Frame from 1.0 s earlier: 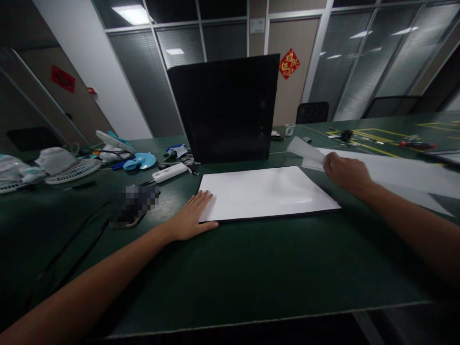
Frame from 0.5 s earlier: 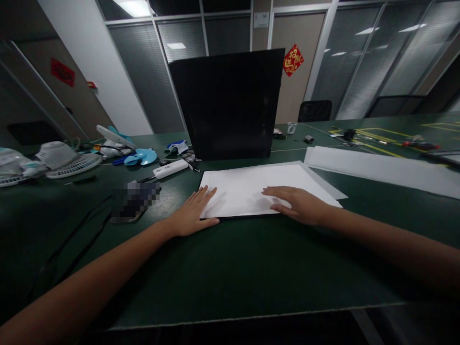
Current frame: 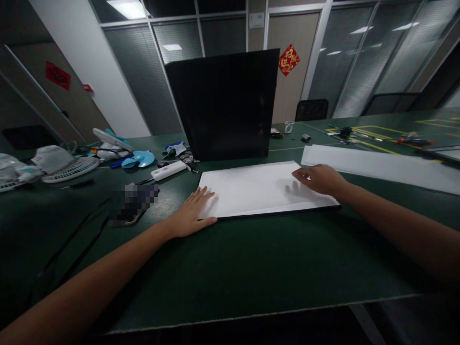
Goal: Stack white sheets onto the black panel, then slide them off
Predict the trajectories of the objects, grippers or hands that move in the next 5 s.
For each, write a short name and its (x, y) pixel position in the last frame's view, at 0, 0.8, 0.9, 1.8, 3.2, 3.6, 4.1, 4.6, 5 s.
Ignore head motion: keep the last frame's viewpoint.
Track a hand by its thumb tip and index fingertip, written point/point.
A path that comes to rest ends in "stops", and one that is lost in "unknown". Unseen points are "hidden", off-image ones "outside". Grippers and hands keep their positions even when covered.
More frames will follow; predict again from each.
white sheet: (377, 166) (384, 170) (380, 168) (270, 188) (260, 190) stops
right hand: (297, 176)/(296, 175) (338, 168)/(339, 168) (341, 166)/(341, 165) (297, 175)/(298, 170) unknown

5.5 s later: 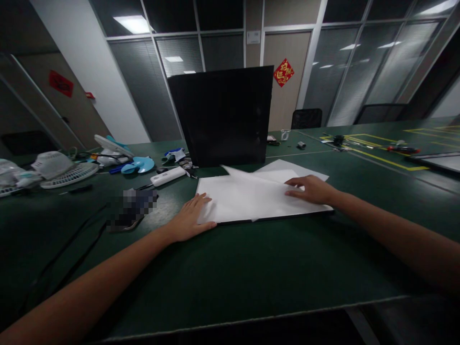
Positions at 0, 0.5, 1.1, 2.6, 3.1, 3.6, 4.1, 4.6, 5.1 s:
black panel: (264, 218) (264, 218) (264, 218) (266, 212) (270, 209) (307, 239) (331, 219) (334, 204) (336, 205)
white sheet: (277, 188) (271, 195) (257, 194) (261, 189) (265, 187) (311, 208) (338, 193) (340, 182) (351, 183)
left hand: (216, 225)/(212, 199) (215, 228)/(217, 202) (212, 225)/(216, 208) (213, 227)/(218, 207) (203, 220)/(213, 216) (230, 222)/(237, 218) (269, 192)/(276, 190) (301, 190)/(313, 186) (294, 187)/(293, 189)
right hand: (288, 193)/(286, 185) (273, 222)/(260, 207) (302, 180)/(310, 182) (310, 173)/(305, 160) unknown

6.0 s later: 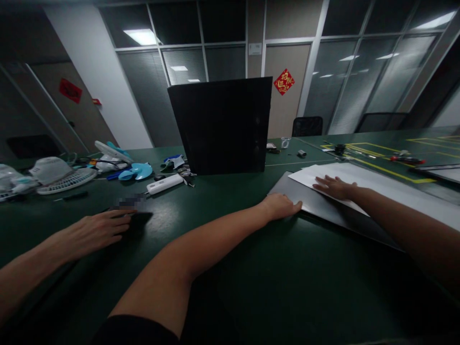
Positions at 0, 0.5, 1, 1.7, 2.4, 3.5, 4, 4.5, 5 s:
black panel: (334, 210) (311, 228) (256, 211) (260, 238) stops
white sheet: hidden hidden hidden hidden (371, 195) (316, 195) (255, 211) stops
white sheet: (370, 190) (369, 182) (355, 180) (352, 172) (248, 210) (243, 213) hidden hidden hidden
left hand: (288, 209)/(301, 204) (235, 250)/(256, 231) (201, 254)/(220, 235) (205, 230)/(204, 210) (204, 231)/(206, 212) (200, 217)/(200, 206) (203, 227)/(199, 205) (202, 224)/(205, 213) (202, 225)/(205, 212)
right hand: (315, 185)/(317, 178) (329, 185)/(321, 181) (329, 180)/(337, 179) (330, 167)/(331, 164) (267, 212)/(256, 198) (292, 195)/(286, 190) (259, 232)/(245, 223) (330, 183)/(348, 181) (330, 181)/(332, 182)

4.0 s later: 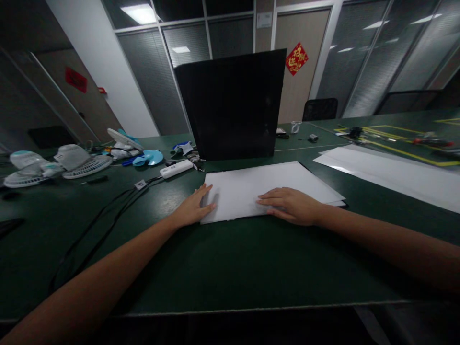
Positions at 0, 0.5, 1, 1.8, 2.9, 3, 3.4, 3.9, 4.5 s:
glossy white sheet: hidden hidden hidden (392, 178) (354, 171) (328, 176) (285, 189) (276, 188) (265, 188)
white sheet: (385, 172) (385, 172) (392, 174) (268, 191) (263, 195) (263, 195) hidden hidden hidden
left hand: (216, 205)/(211, 186) (215, 203)/(216, 193) (214, 204)/(216, 193) (219, 206)/(214, 189) (218, 207)/(215, 190) (217, 204)/(213, 189) (219, 206)/(220, 192) (218, 205)/(218, 190) (220, 207)/(219, 196)
right hand: (270, 210)/(256, 202) (343, 165)/(362, 164) (343, 163)/(345, 164) (275, 196)/(264, 185) (307, 167)/(311, 161) (291, 183)/(290, 174) (272, 204)/(261, 188) (314, 174)/(327, 178) (300, 180)/(311, 181)

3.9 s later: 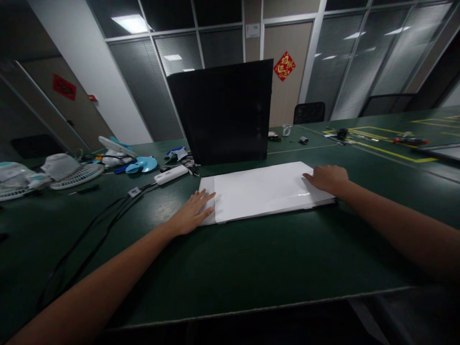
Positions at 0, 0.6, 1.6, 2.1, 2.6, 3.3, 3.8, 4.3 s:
glossy white sheet: (270, 190) (259, 190) (259, 191) (259, 191) (259, 190) (259, 190) (263, 182) (260, 184)
right hand: (304, 174)/(317, 177) (292, 181)/(303, 181) (301, 172)/(308, 177) (299, 173)/(302, 170) (299, 173)/(302, 173) unknown

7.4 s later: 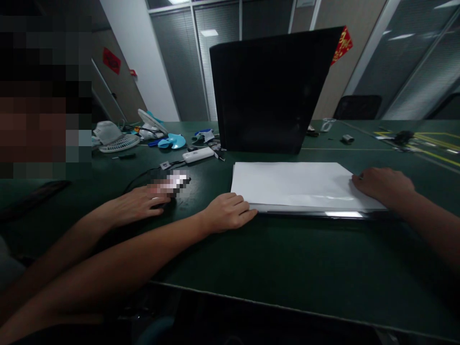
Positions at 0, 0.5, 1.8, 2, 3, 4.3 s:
black panel: (305, 215) (305, 215) (305, 215) (305, 215) (298, 212) (327, 224)
glossy white sheet: (298, 185) (299, 185) (312, 187) (316, 188) (347, 190) (414, 218)
left hand: (251, 213)/(253, 211) (250, 213)/(253, 212) (253, 211)/(258, 211) (253, 211)/(257, 211) (252, 212)/(254, 208) (292, 216)/(307, 213)
right hand: (353, 178)/(365, 185) (346, 174)/(359, 182) (293, 213)/(280, 197) (294, 211)/(284, 189) (304, 192)/(303, 180) (348, 232)/(325, 204)

